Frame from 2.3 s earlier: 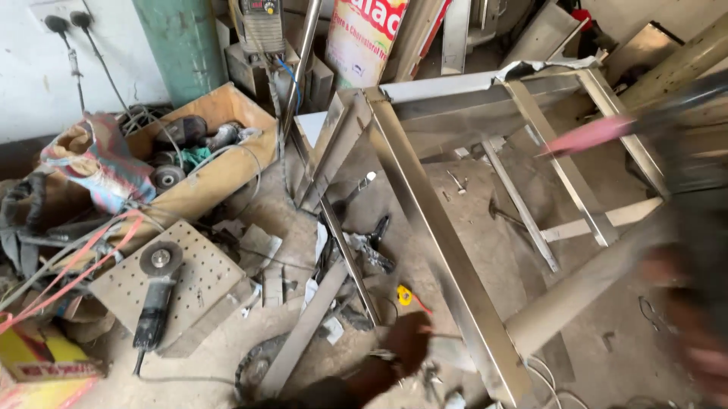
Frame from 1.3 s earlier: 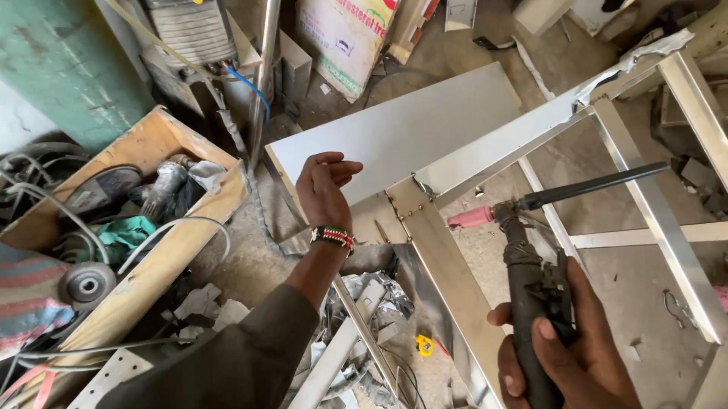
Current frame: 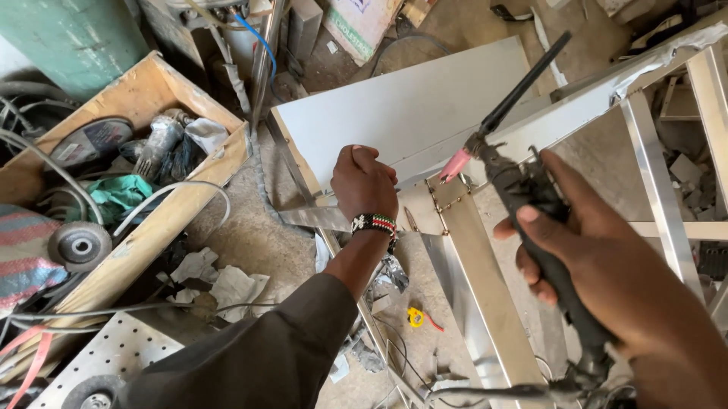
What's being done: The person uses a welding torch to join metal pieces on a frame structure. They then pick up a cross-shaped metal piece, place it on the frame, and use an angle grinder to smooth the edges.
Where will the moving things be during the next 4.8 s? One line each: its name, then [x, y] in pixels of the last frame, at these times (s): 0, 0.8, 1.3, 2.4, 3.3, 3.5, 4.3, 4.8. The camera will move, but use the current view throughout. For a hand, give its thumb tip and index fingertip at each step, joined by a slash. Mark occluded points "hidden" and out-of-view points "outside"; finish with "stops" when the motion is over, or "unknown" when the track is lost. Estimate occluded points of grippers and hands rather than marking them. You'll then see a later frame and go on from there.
TIG welding torch with pink nozzle: [526, 204] [511, 232] [509, 217] [477, 216] [497, 224] [489, 223] [464, 229] [466, 229]
left hand: [354, 160]/[381, 160] [348, 163]/[374, 173] [353, 163]/[370, 180] [364, 179]/[393, 199] stops
right hand: [529, 220]/[552, 150] [513, 254]/[538, 180] [517, 234]/[525, 158] [475, 255]/[479, 166] [489, 254]/[492, 167] [493, 255]/[496, 169] [471, 274]/[474, 191] [469, 272]/[480, 187]

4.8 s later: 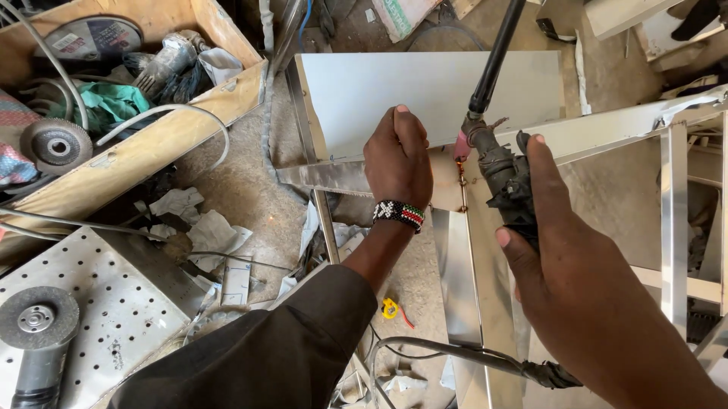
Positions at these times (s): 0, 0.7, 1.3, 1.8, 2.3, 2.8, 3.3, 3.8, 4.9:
TIG welding torch with pink nozzle: [508, 184] [559, 184] [612, 216] [578, 241] [577, 242] [578, 242] [591, 235] [630, 111] outside
left hand: [398, 115]/[419, 145] [404, 115]/[421, 145] [416, 195]/[410, 137] [404, 188]/[413, 146] [409, 190]/[414, 145] [415, 198]/[415, 149] [366, 153]/[364, 182] [407, 115]/[398, 132] [418, 114]/[404, 148]
right hand: [504, 231]/[535, 141] [545, 218]/[588, 126] [588, 222]/[635, 200] [558, 241]/[584, 232] [556, 243]/[582, 235] [557, 245]/[589, 231] [578, 238]/[597, 223] [690, 87]/[695, 83] outside

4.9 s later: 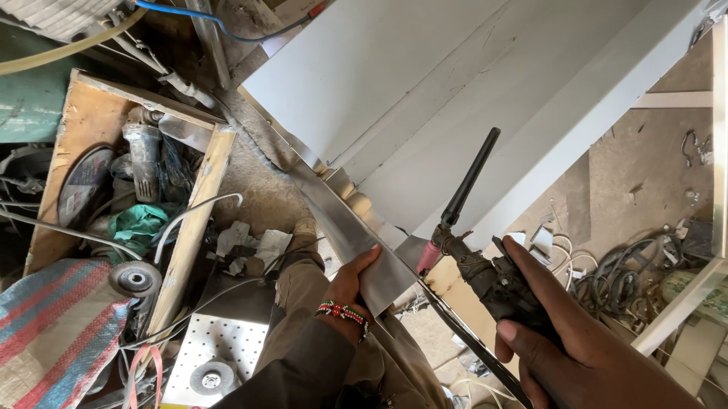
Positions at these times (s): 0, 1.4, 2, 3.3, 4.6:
TIG welding torch with pink nozzle: [500, 290] [495, 310] [493, 317] [492, 367] [458, 353]
left hand: [380, 245]/[382, 259] [384, 251]/[376, 268] [381, 246]/[375, 276] [383, 255]/[375, 273] [383, 252]/[379, 262]
right hand: [534, 248]/[587, 147] [512, 274]/[565, 163] [501, 303]/[547, 190] [469, 370]/[524, 249] [449, 387]/[490, 278]

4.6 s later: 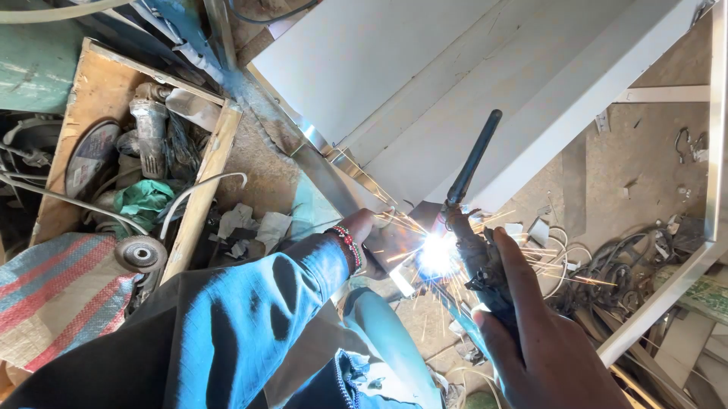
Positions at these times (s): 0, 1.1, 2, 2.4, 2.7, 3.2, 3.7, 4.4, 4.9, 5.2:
TIG welding torch with pink nozzle: [483, 270] [501, 270] [480, 276] [481, 276] [486, 272] [507, 277] [533, 304] [510, 291] [477, 288] [465, 293]
left hand: [397, 209]/[391, 223] [395, 211]/[389, 233] [395, 209]/[388, 228] [394, 210]/[388, 231] [395, 210]/[389, 230] [396, 207]/[389, 226] [395, 211]/[394, 229] [386, 221]/[381, 239] [384, 223]/[385, 227] [381, 226]/[383, 231]
right hand: [476, 299]/[514, 203] [469, 285]/[511, 177] [453, 320]/[489, 223] [456, 328]/[488, 233] [454, 316]/[487, 215] [478, 347]/[493, 261] [536, 326]/[534, 262] [513, 326]/[538, 245] [480, 323]/[491, 235] [472, 329]/[471, 239]

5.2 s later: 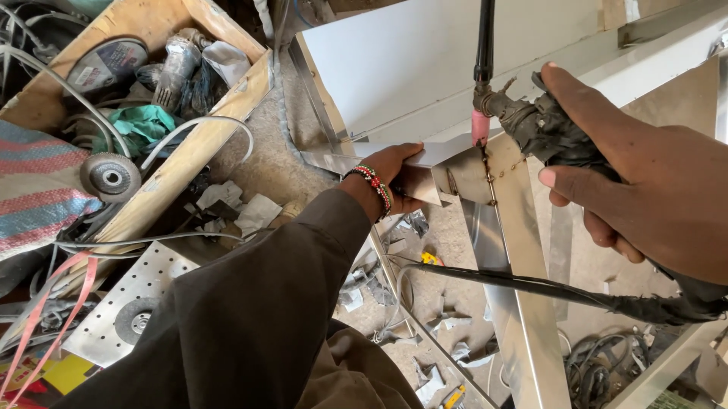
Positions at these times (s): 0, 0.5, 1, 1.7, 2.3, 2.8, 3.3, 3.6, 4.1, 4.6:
TIG welding torch with pink nozzle: [555, 134] [550, 143] [542, 163] [531, 181] [531, 171] [558, 158] [556, 167] [543, 180] [536, 176] [541, 180]
right hand: [563, 170]/[575, 65] [546, 183]/[552, 72] [538, 206]/[545, 94] [537, 227]/[534, 131] [533, 225]/[541, 114] [556, 202]/[571, 94] [550, 208]/[574, 105] [540, 222]/[557, 132] [532, 231]/[560, 127] [536, 227]/[560, 123]

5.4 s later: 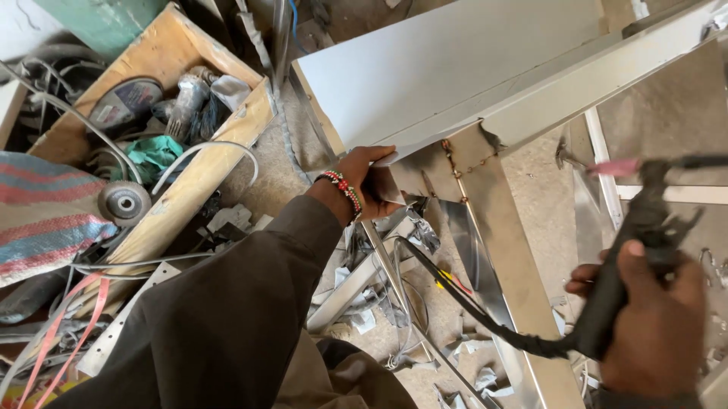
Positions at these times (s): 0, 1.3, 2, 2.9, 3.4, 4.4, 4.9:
TIG welding torch with pink nozzle: [637, 244] [587, 263] [594, 262] [593, 299] [579, 332] [586, 333] [583, 319]
left hand: [394, 148]/[384, 171] [396, 146]/[392, 153] [398, 148]/[382, 163] [394, 154]/[394, 160] [376, 158]/[384, 172] [345, 181]/[345, 178] [390, 209]/[374, 169]
right hand: [631, 245]/[640, 253] [557, 260]/[580, 264] [569, 261]/[590, 267] [590, 291]/[593, 297] [604, 338]/[594, 360] [612, 338]/[589, 347] [609, 331]/[584, 329]

